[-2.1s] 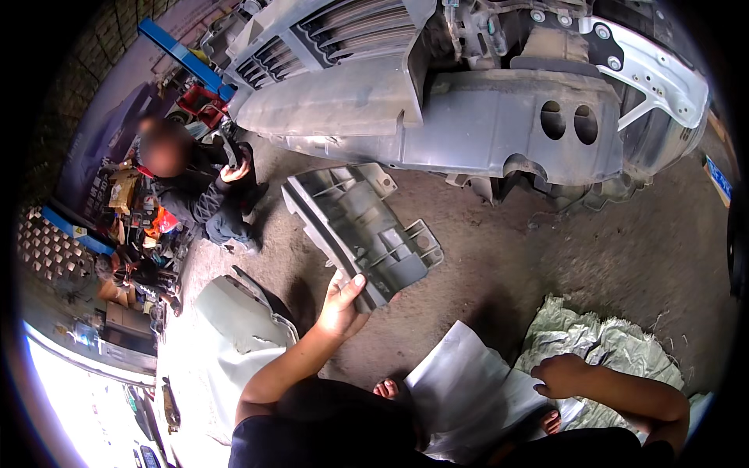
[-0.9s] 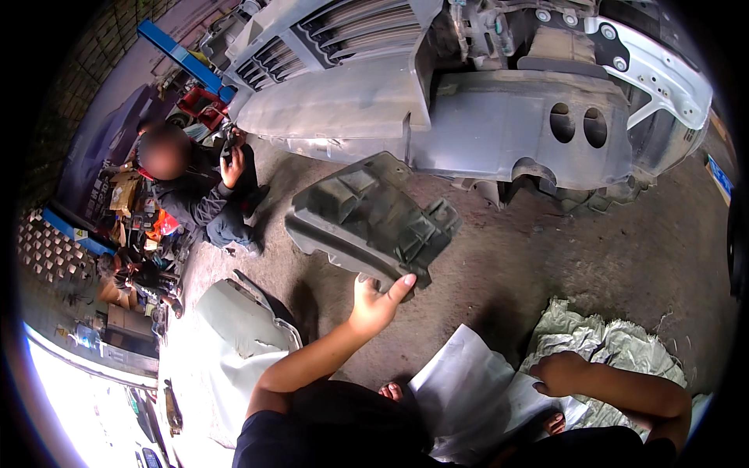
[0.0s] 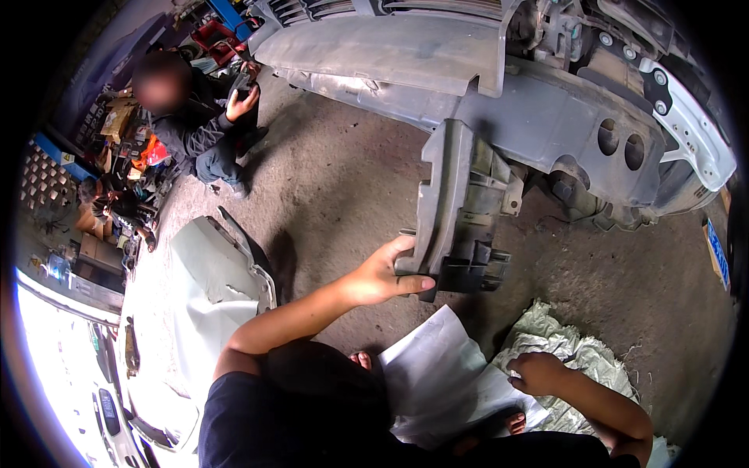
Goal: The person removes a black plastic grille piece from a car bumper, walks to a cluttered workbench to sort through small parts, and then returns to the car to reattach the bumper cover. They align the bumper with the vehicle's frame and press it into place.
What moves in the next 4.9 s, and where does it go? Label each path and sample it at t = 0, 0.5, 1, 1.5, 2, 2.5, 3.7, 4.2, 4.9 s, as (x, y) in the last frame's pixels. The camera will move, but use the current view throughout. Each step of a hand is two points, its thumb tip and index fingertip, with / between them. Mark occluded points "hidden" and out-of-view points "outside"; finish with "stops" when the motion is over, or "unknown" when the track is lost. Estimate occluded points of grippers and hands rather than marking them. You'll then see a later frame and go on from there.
black plastic grille piece: (462, 211) (466, 218) (483, 301) (475, 304) (337, 279) (362, 169) (393, 200) (400, 218) (432, 261)
left hand: (431, 285)/(435, 250) (428, 287)/(436, 258) (435, 335)/(450, 316) (421, 323)/(436, 317) (420, 224)/(419, 257) (442, 152)/(427, 176) (471, 154)/(469, 174) (470, 159)/(466, 178) (445, 238)/(446, 250)
right hand: (512, 382)/(514, 373) (509, 379)/(512, 368) (499, 383)/(499, 359) (475, 389)/(486, 360) (419, 386)/(425, 355) (464, 370)/(469, 356) (474, 368)/(477, 360) (470, 372)/(472, 366) (460, 379)/(468, 348)

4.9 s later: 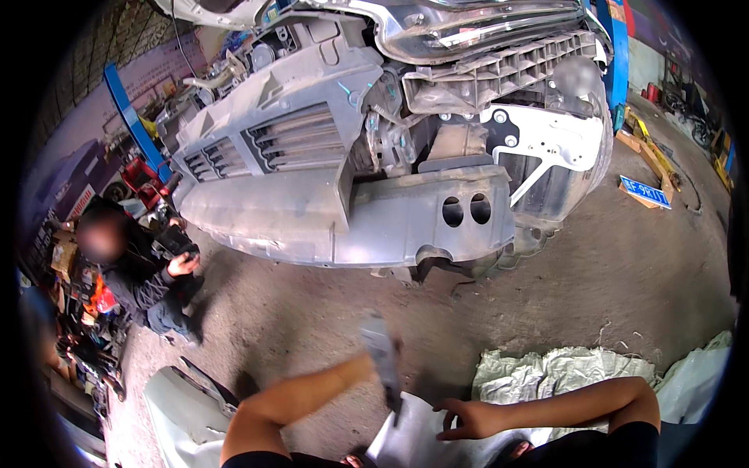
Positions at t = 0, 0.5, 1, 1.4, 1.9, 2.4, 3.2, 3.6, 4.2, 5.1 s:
black plastic grille piece: (383, 360) (465, 398) (467, 399) (467, 400) (449, 403) (446, 419) (450, 415) (448, 415) (456, 423) (364, 363)
left hand: (387, 338)/(392, 348) (439, 385)/(445, 399) (456, 395)/(456, 415) (451, 395)/(454, 414) (435, 397)/(433, 417) (419, 408)/(419, 425) (427, 409)/(426, 427) (421, 407)/(425, 426) (425, 416)/(430, 433) (334, 360)/(346, 373)
right hand: (439, 441)/(438, 416) (469, 406)/(469, 421) (488, 387)/(487, 396) (485, 388)/(486, 402) (468, 391)/(461, 423) (462, 427)/(459, 437) (465, 423)/(462, 433) (459, 434)/(460, 438) (467, 450)/(479, 456) (482, 432)/(486, 435)

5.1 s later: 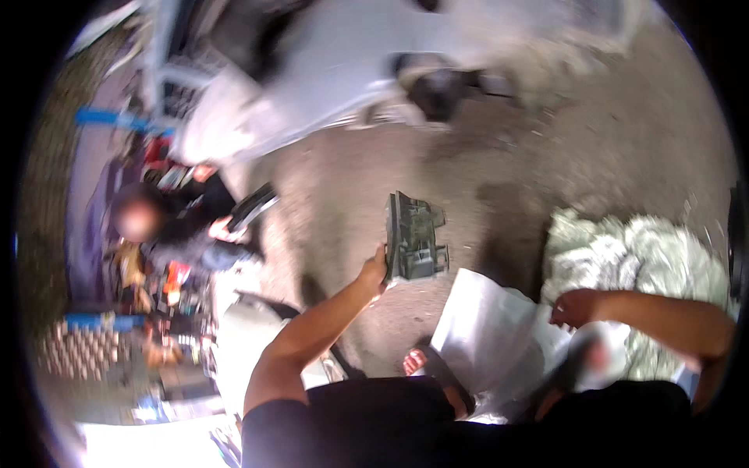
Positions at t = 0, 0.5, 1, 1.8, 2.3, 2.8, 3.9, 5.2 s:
black plastic grille piece: (413, 239) (289, 223) (298, 220) hidden hidden hidden hidden hidden
left hand: (378, 244)/(397, 255) (272, 241)/(291, 243) (274, 243)/(297, 243) (260, 245)/(275, 240) (225, 419)/(244, 423) (215, 425)/(227, 430) (190, 333)/(197, 333) (198, 109)/(200, 110)
right hand: (549, 325)/(554, 325) (558, 310)/(562, 312) (564, 304)/(566, 307) (439, 341)/(441, 315) (56, 344)/(71, 343) (80, 203)/(83, 206) (138, 189)/(142, 189) (225, 63)/(227, 64)

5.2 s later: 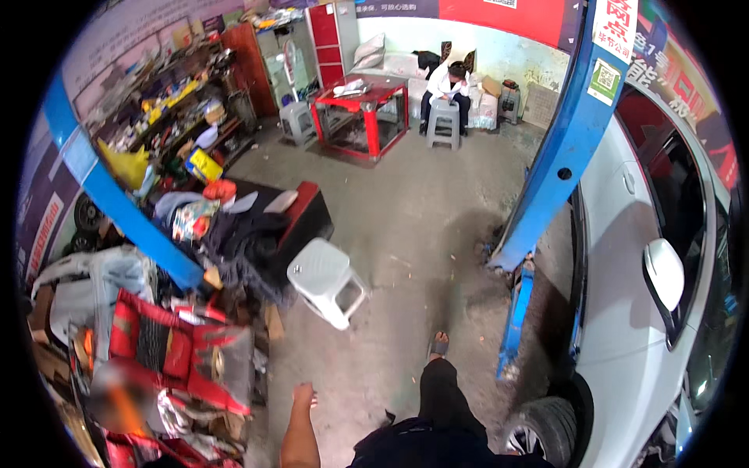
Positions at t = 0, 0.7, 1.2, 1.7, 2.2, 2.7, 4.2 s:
left hand: (311, 395)/(314, 398) (330, 299)/(332, 308) (306, 157)/(308, 161) (300, 193)/(305, 196) (237, 156)/(239, 158) (221, 158)/(223, 161) (287, 138)/(292, 142)
right hand: (496, 448)/(497, 450) (405, 185)/(405, 184) (397, 179)/(398, 182) (312, 127)/(311, 126) (307, 130)/(309, 130) (250, 128)/(250, 130) (241, 130)/(241, 133)

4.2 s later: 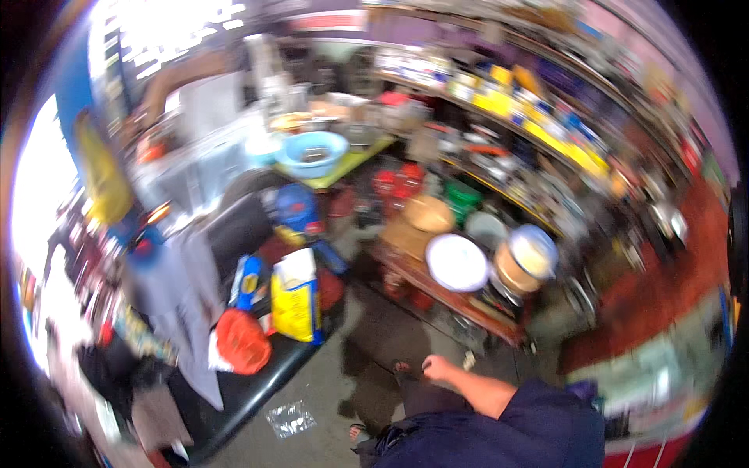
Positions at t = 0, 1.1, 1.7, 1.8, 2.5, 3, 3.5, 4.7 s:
left hand: outside (350, 407)/(346, 411) (323, 385)/(319, 393) (317, 351)/(317, 359) (318, 280)/(315, 288) (355, 180)/(352, 183) (412, 171)/(409, 172) (498, 203)/(496, 202)
right hand: (427, 372)/(425, 368) (483, 378)/(481, 376) (492, 393)/(489, 393) (486, 388)/(483, 388) (456, 308)/(454, 308) (444, 317)/(441, 317) (431, 290)/(432, 288) (470, 225)/(473, 222)

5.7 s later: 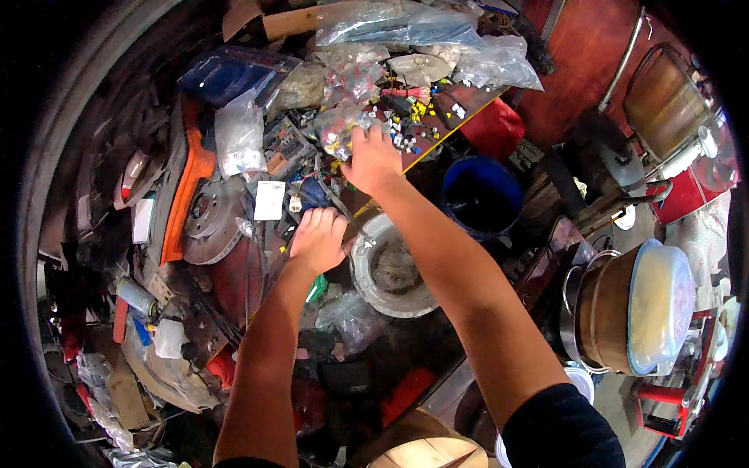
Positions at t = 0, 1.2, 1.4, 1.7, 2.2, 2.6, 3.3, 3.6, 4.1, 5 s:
clear bag of colorful small parts: (344, 130) (344, 130) (344, 130) (344, 130) (346, 131) (341, 121) (389, 74) (411, 75) stops
small metal clip: hidden (407, 147) (401, 184) (399, 208) hidden hidden hidden hidden hidden hidden
right hand: (349, 162)/(363, 133) (417, 153)/(399, 140) (408, 194)/(396, 164) (408, 218)/(393, 191) (350, 150)/(378, 142) (354, 126)/(367, 131) (412, 69)/(424, 79) (404, 97)/(413, 95) (333, 143)/(332, 138) (378, 103)/(383, 102)

